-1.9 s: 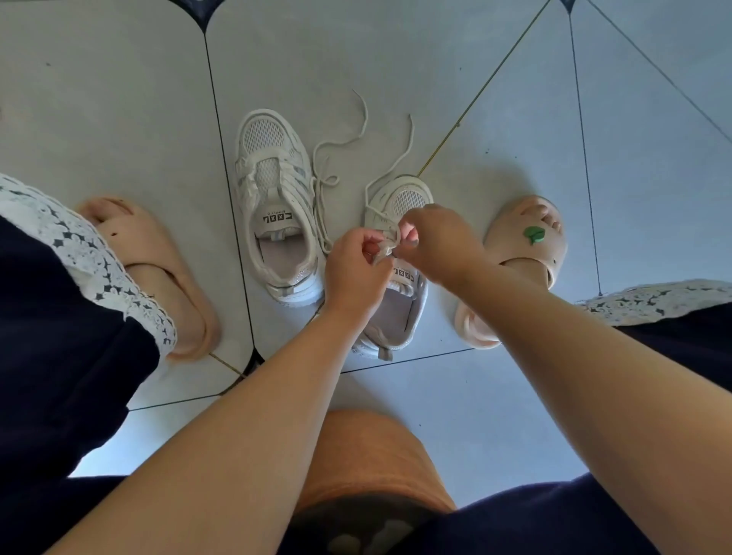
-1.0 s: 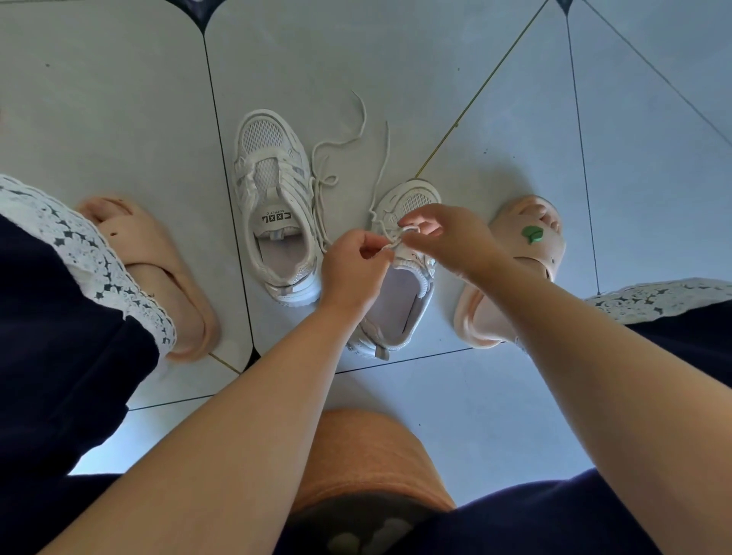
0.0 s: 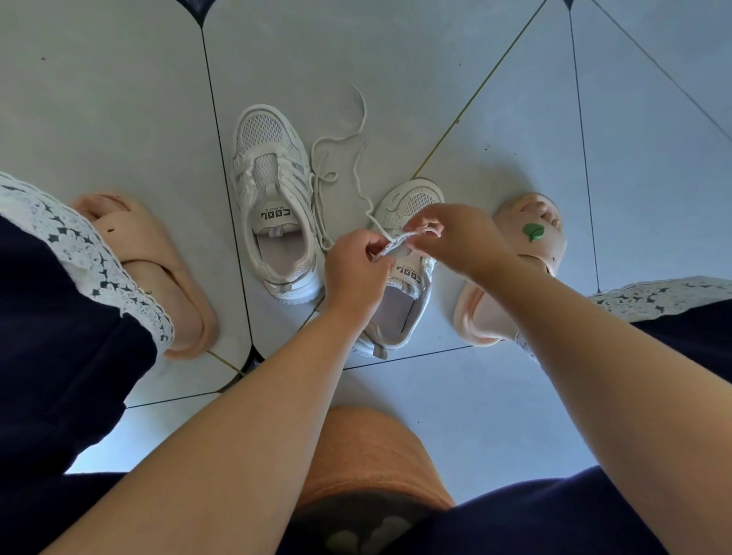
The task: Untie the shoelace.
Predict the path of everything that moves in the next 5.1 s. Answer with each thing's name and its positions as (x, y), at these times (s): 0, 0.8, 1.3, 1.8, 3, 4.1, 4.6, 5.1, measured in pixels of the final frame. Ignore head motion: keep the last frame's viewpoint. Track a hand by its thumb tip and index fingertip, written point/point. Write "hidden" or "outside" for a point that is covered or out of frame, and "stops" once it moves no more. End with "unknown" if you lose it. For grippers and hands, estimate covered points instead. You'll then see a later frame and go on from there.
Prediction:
off-white shoelace: (396, 238) (394, 227) (410, 228) (427, 225) (425, 237) (442, 225) (432, 236) (388, 237)
left hand: (388, 254)/(387, 245) (424, 227)/(401, 238) (393, 249)/(395, 255) (390, 250)/(392, 243) (386, 251)/(388, 239) (380, 250)/(388, 242) (381, 250)/(381, 240) (387, 245)/(381, 240)
right hand: (408, 234)/(403, 228) (409, 225)/(390, 191) (419, 219)/(414, 207) (456, 181)/(451, 183) (442, 252)/(437, 236) (531, 155)/(522, 163) (475, 203)/(487, 189) (388, 234)/(390, 233)

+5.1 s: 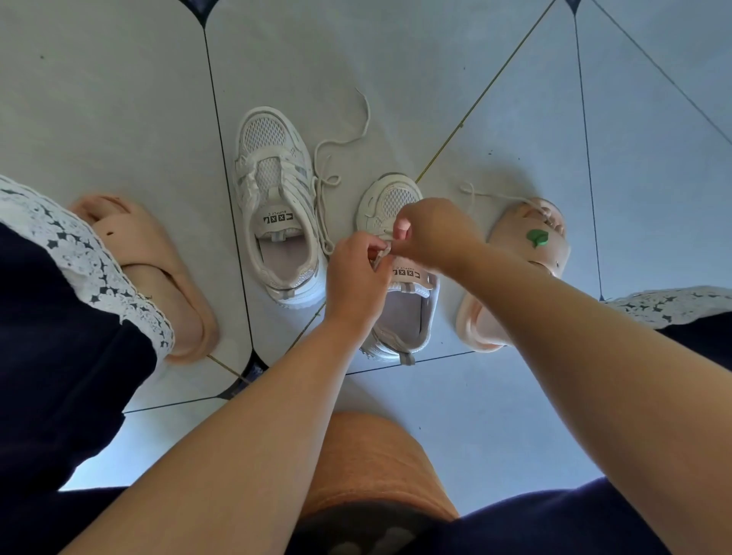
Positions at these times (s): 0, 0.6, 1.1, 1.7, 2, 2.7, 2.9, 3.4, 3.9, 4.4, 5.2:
off-white shoelace: (391, 243) (409, 243) (422, 251) (426, 252) (436, 213) (460, 190) (435, 216) (459, 159) (404, 225) (419, 230) (407, 229)
left hand: (390, 251)/(384, 245) (385, 252)/(386, 248) (396, 254)/(395, 255) (430, 250)/(408, 258) (407, 268)/(394, 250) (399, 262)/(395, 244) (398, 262)/(395, 245) (395, 264)/(391, 246) (396, 256)/(395, 245) (371, 262)/(384, 250) (378, 259)/(393, 246)
right hand: (391, 239)/(393, 238) (414, 245)/(404, 219) (415, 224)/(413, 233) (417, 194)/(416, 236) (437, 144)/(446, 143) (473, 80)/(499, 99) (463, 127)/(463, 172) (506, 94)/(540, 121) (414, 238)/(411, 237) (482, 185)/(478, 190) (438, 230)/(427, 228)

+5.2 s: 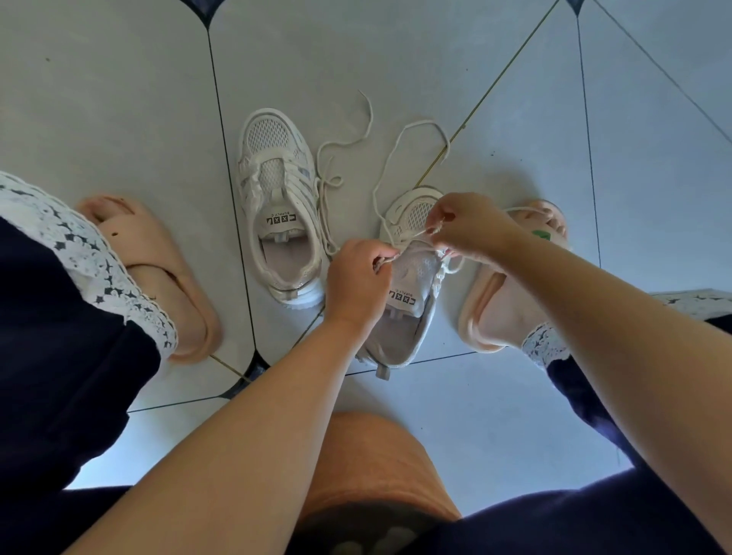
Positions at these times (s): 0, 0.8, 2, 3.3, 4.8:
white mesh sneaker: (406, 281) (401, 281) (398, 276) (418, 264) (398, 284)
off-white shoelace: (409, 231) (426, 209) (410, 211) (423, 204) (400, 210)
right hand: (440, 232)/(429, 230) (435, 197)/(443, 194) (424, 236)/(419, 232) (452, 165)/(459, 164) (402, 239)/(407, 239)

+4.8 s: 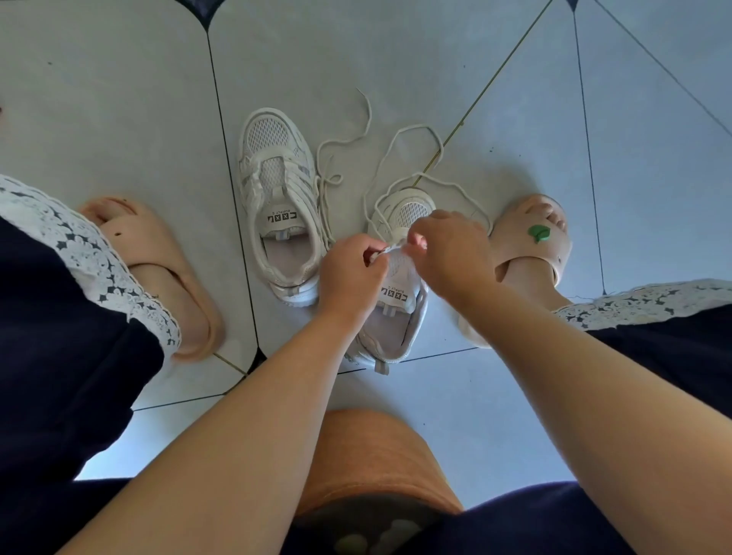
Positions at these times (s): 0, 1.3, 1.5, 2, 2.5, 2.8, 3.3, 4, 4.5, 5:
white mesh sneaker: (399, 279) (389, 274) (390, 272) (387, 275) (389, 273) (388, 273) (406, 263) (392, 284) stops
off-white shoelace: (400, 206) (403, 204) (407, 221) (404, 200) (432, 220) (423, 197) (435, 209) (411, 197) (411, 220) (441, 227)
right hand: (402, 234)/(407, 235) (387, 232)/(394, 229) (428, 217)/(430, 221) (386, 244)/(391, 222) (476, 202)/(503, 168) (389, 241)/(394, 230) (457, 215)/(456, 217) (396, 243)/(401, 237) (431, 230)/(445, 205) (531, 182)/(528, 177)

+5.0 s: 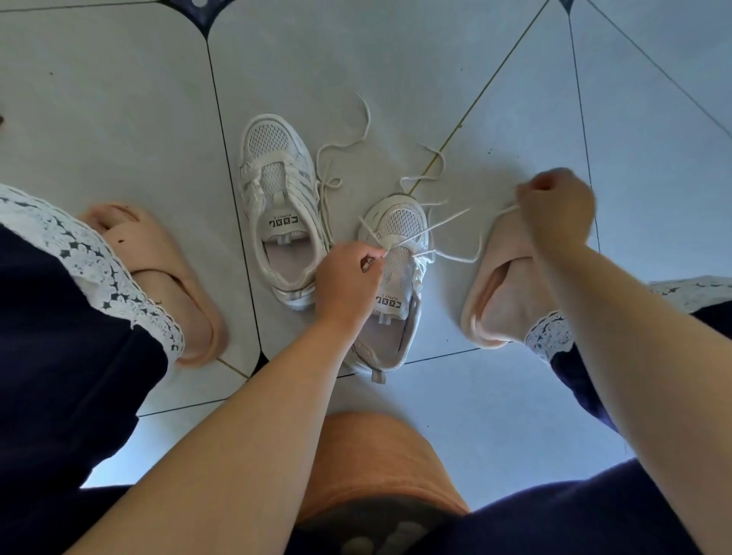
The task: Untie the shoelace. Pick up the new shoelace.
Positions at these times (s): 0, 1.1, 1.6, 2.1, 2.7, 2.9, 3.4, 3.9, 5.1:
off-white shoelace: (440, 229) (448, 218) (438, 209) (441, 216) (421, 235) (424, 237) (667, 14) (412, 153) (351, 65)
off-white shoelace: (329, 175) (329, 175) (329, 175) (329, 175) (329, 175) (329, 175) (329, 175) (329, 175) (299, 50)
left hand: (376, 255)/(383, 249) (377, 257)/(383, 250) (380, 256)/(383, 251) (372, 256)/(379, 252) (375, 259)/(378, 255) (376, 257)/(379, 254) (375, 262)/(375, 256) (371, 187)/(372, 182) (369, 63)/outside
right hand: (530, 183)/(526, 179) (471, 181)/(481, 167) (420, 257)/(422, 235) (539, 185)/(526, 174) (422, 252)/(420, 251) (432, 237)/(425, 242) outside (438, 121)/(445, 127) (351, 90)/(349, 86)

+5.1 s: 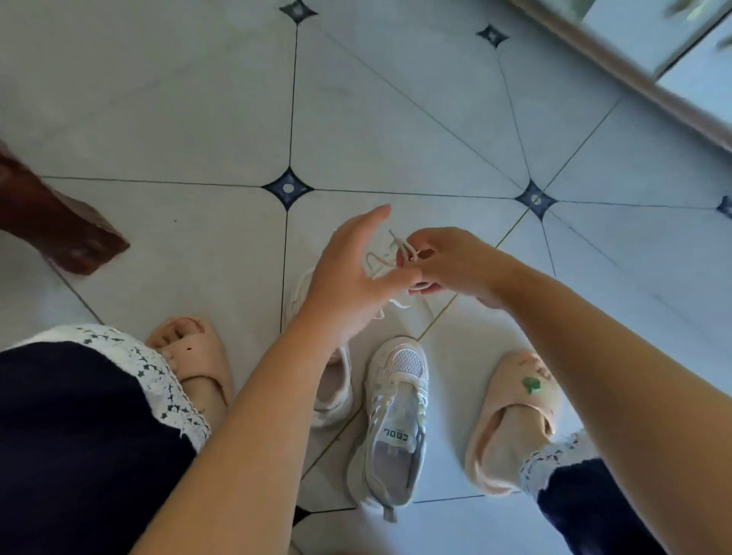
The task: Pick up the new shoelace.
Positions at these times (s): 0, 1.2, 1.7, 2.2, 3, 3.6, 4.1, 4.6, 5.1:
off-white shoelace: (400, 261) (410, 136) (428, 76) outside hidden outside outside outside outside
off-white shoelace: (381, 269) (438, 47) outside hidden hidden hidden outside outside outside
left hand: (415, 270)/(392, 205) outside unknown
right hand: (399, 275)/(397, 271) (447, 54)/(436, 58) unknown

